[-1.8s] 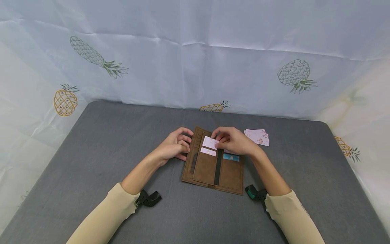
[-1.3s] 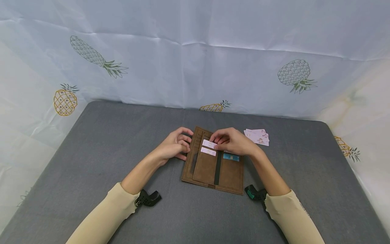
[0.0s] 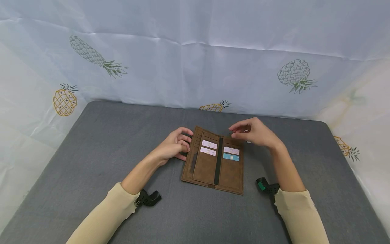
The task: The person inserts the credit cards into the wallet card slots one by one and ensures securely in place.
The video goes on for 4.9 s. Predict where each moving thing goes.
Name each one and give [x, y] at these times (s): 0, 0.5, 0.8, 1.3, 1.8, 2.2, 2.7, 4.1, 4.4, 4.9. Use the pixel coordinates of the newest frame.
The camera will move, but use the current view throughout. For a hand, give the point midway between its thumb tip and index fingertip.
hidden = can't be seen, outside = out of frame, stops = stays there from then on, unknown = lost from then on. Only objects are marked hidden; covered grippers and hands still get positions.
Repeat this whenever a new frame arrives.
pink credit card: [258, 136] [258, 136] [257, 136] [258, 136] [260, 137] [255, 137] [245, 136] [234, 136] [234, 137] [234, 139]
right hand: [232, 134] [251, 129] [253, 133] [250, 135] [254, 132] [253, 128] [247, 128] [240, 129] [240, 132] [239, 136]

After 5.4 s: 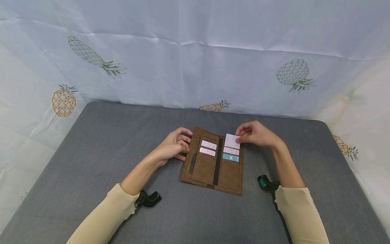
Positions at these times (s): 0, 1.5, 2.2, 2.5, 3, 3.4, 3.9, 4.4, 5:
pink credit card: hidden hidden [254, 137] [254, 137] [257, 137] [255, 137] [246, 137] [241, 135] [233, 132]
right hand: [238, 140] [239, 142] [250, 135] [250, 136] [253, 136] [252, 131] [244, 130] [240, 128] [237, 124]

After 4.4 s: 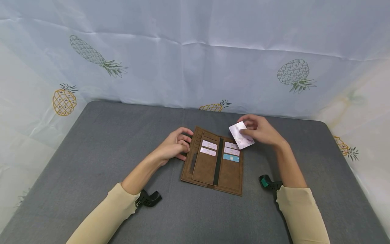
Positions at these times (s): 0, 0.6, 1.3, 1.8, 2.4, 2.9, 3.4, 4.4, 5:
pink credit card: [241, 135] [234, 132] [225, 128] [219, 130] [219, 132] [217, 136] [216, 138] [212, 142] [213, 143]
right hand: [241, 128] [237, 124] [231, 122] [228, 125] [227, 127] [223, 133] [221, 135] [219, 143] [219, 144]

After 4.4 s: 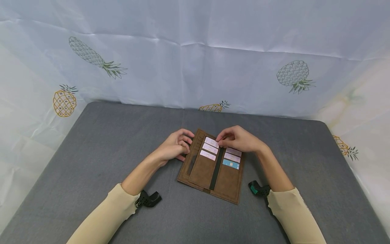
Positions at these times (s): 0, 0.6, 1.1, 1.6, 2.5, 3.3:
brown leather wallet: [211, 166] [212, 167] [212, 164] [209, 153] [209, 153] hidden
pink credit card: [210, 148] [210, 148] [209, 147] [203, 138] stops
pink credit card: [234, 152] [234, 152] [232, 150] [225, 137] stops
pink credit card: [212, 142] [212, 144] [211, 141] [204, 133] stops
left hand: [190, 143] [191, 144] [189, 143] [183, 138] [183, 139] unknown
right hand: [219, 143] [219, 145] [234, 132] [249, 125] [249, 126] unknown

